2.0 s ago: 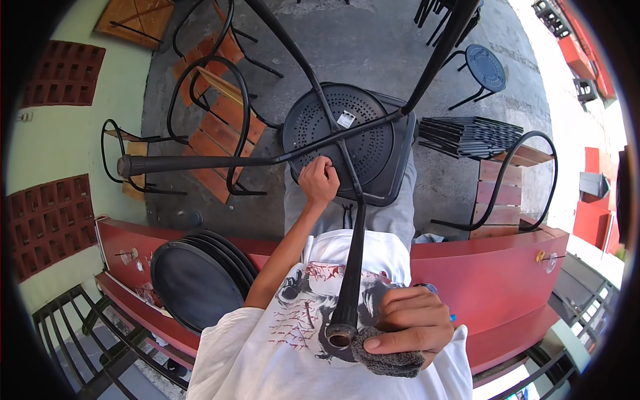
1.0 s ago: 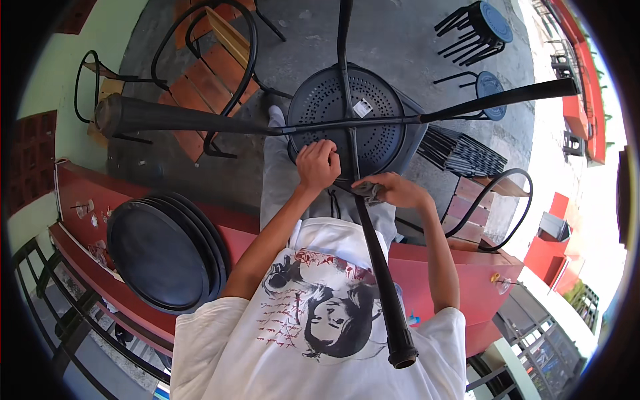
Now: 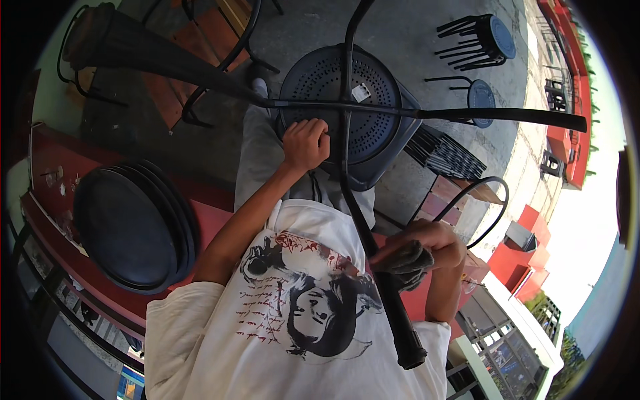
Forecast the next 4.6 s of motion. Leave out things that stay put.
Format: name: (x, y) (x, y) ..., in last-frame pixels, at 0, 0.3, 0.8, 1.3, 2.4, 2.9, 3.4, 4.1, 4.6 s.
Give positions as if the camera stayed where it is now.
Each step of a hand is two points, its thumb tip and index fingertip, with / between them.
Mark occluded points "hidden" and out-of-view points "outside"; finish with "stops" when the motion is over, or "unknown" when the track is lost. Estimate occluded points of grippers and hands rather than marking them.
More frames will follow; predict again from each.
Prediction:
gray cleaning cloth: (405, 264) (411, 277) (414, 294) (439, 339) (449, 353) (389, 141) (319, 131) (339, 153) (344, 172)
left hand: (321, 131)/(322, 131) (320, 132)/(321, 132) (320, 129)/(320, 129) (321, 130)/(322, 129) (321, 129)/(322, 128) (332, 141)/(330, 129) (328, 132)/(321, 125) (336, 152)/(337, 142) (337, 170)/(340, 159)
right hand: (412, 269)/(376, 250) (420, 279)/(385, 271) (426, 298)/(388, 283) (430, 322)/(407, 309) (463, 343)/(425, 346) (385, 151)/(393, 134) (356, 144)/(348, 131) (372, 117)/(377, 110) (373, 117)/(375, 116)

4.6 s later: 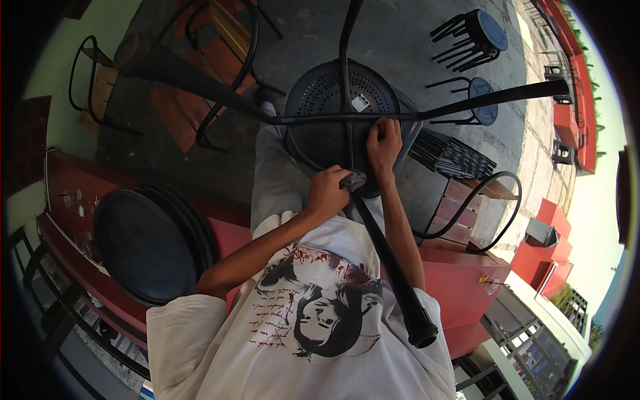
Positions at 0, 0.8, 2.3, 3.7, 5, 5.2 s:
gray cleaning cloth: (353, 181) (349, 184) (349, 232) (384, 285) (440, 309) (417, 332)
left hand: (346, 179)/(348, 169) (343, 187)/(348, 176) (349, 248)/(368, 223) (375, 308)/(410, 268) (431, 310)/(445, 301) (417, 371)/(445, 316)

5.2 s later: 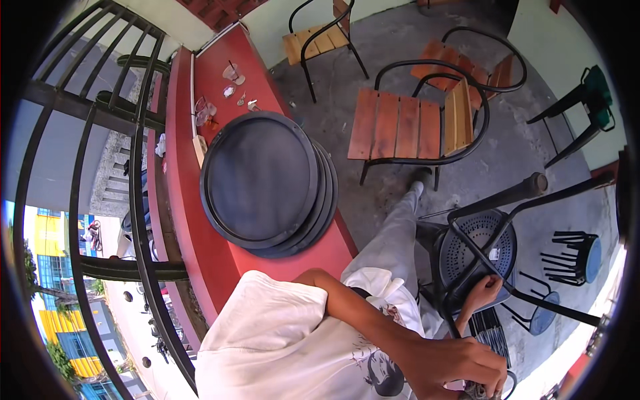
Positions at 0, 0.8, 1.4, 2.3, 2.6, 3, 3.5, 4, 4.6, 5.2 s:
gray cleaning cloth: (476, 391) (458, 390) (452, 390) (443, 390) (444, 334) (437, 381) (439, 325) (448, 293) (422, 297) (438, 304)
left hand: outside/(485, 393) outside/(467, 387) outside outside/(456, 393) (447, 355)/(461, 341) (453, 388)/(461, 377) (441, 336)/(445, 323) (443, 300)/(459, 293) (425, 301)/(426, 296) (423, 296)/(437, 284)
right hand: (490, 277)/(490, 278) (484, 272)/(486, 274) (483, 270)/(485, 273) (484, 272)/(485, 275) (484, 273)/(486, 275) (484, 275)/(485, 278) (485, 275)/(487, 278) (485, 273)/(486, 276) (437, 319)/(438, 306) (437, 303)/(438, 300)

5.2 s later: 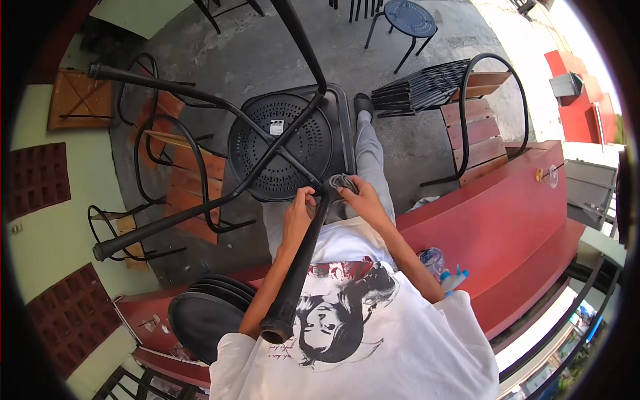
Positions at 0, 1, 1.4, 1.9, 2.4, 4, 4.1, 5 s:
black metal stool with round perforated seat: (277, 145) (277, 146) (279, 145) (283, 144) (299, 135) (320, 124) stops
gray cleaning cloth: (342, 186) (335, 209) (324, 292) (335, 279) (358, 200) (325, 172) (327, 174) (320, 185)
left hand: (324, 209)/(311, 194) (308, 177)/(306, 169) (309, 176)/(307, 167) (311, 177)/(308, 170) (311, 174)/(314, 167) (316, 182)/(309, 153) (316, 182)/(308, 153) (311, 183)/(309, 151)
right hand: (338, 190)/(339, 184) (336, 215)/(327, 207) (323, 296)/(312, 278) (344, 296)/(318, 273) (357, 210)/(354, 202) (331, 170)/(317, 166) (333, 172)/(318, 169) (326, 179)/(318, 183)

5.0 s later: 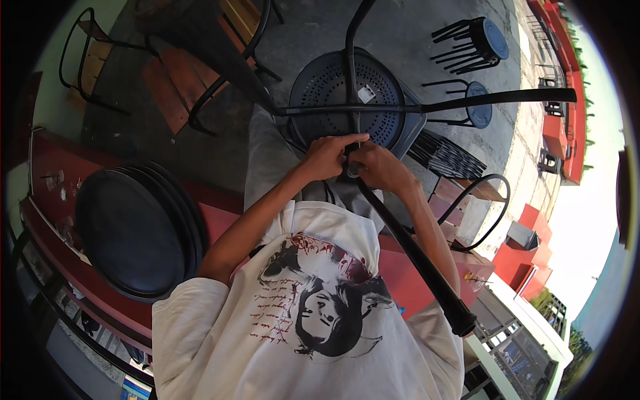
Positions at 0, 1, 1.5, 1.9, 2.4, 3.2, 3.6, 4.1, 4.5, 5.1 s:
black metal stool with round perforated seat: (353, 108) (349, 117) (340, 112) (333, 111) (331, 110) (354, 122) stops
gray cleaning cloth: (354, 168) (394, 208) (486, 140) (429, 115) (345, 181) (365, 162) (368, 166) (365, 158) (364, 148) (357, 160)
left hand: (341, 158)/(367, 135) (336, 169)/(352, 153) (370, 220)/(368, 204) (350, 204)/(348, 188) (272, 92)/(256, 55) unknown
right hand: (364, 169)/(353, 165) (397, 205)/(385, 198) (485, 150)/(487, 136) (442, 115)/(434, 108) (349, 190)/(337, 175) (380, 156)/(374, 142) (384, 157)/(374, 141) (369, 168)/(376, 144) (375, 157)/(387, 136) (366, 165)/(365, 149)

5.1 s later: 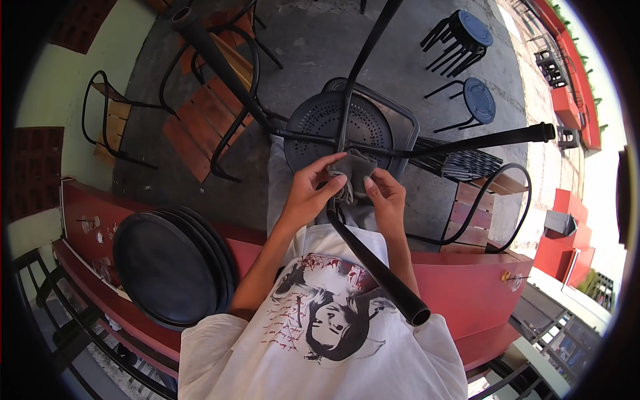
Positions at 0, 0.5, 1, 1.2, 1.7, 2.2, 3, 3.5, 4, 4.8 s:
gray cleaning cloth: (353, 178) (354, 186) (356, 175) (359, 173) (360, 183) (353, 191) (350, 176) (358, 149) (336, 176) (341, 164)
left hand: (347, 179)/(344, 155) (353, 188)/(350, 171) (351, 182)/(344, 165) (352, 184)/(346, 167) (348, 179)/(347, 170) (334, 191)/(339, 182) (333, 167)/(337, 161) (321, 159)/(319, 149) (322, 164)/(325, 150) (322, 161)/(325, 149)
right hand: (364, 181)/(361, 168) (369, 183)/(369, 175) (364, 180)/(354, 166) (369, 172)/(361, 160) (370, 185)/(368, 175) (378, 198)/(360, 193) (343, 185)/(348, 166) (353, 151)/(355, 137) (346, 178)/(334, 161) (348, 169)/(341, 150)

